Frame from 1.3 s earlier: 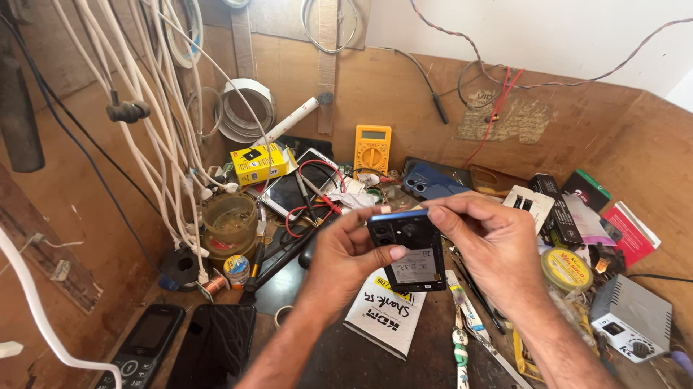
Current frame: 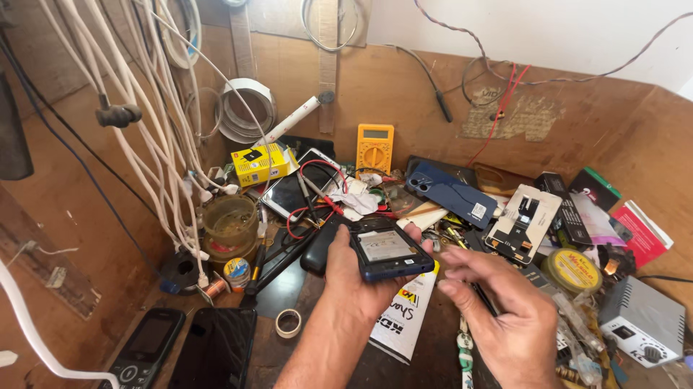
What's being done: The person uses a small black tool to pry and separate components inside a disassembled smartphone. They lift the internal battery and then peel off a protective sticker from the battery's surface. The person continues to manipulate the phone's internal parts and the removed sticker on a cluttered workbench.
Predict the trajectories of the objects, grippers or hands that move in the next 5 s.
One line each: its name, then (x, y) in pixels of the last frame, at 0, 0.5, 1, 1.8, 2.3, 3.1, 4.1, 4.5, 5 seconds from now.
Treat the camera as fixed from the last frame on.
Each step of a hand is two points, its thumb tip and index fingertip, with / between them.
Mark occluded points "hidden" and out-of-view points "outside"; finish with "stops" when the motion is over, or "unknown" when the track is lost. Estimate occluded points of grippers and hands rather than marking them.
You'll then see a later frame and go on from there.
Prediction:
blue disassembled smartphone: (388, 249) (392, 254) (390, 255) (392, 261) (381, 246) (382, 247) (386, 238) (387, 238) (397, 236)
left hand: (342, 227)/(386, 217) (357, 228)/(399, 223) (344, 226)/(395, 223) (348, 223)/(381, 220) (363, 214)/(366, 214) (371, 219)/(373, 220) (352, 211)/(386, 219) (356, 212)/(386, 217) (353, 210)/(395, 221)
right hand: (445, 285)/(454, 250) (432, 274)/(437, 263) (407, 297)/(419, 270) (413, 288)/(422, 272) (430, 279)/(437, 263) (420, 271)/(426, 255) (425, 264)/(434, 244) (427, 259)/(434, 240) (447, 266)/(456, 244)

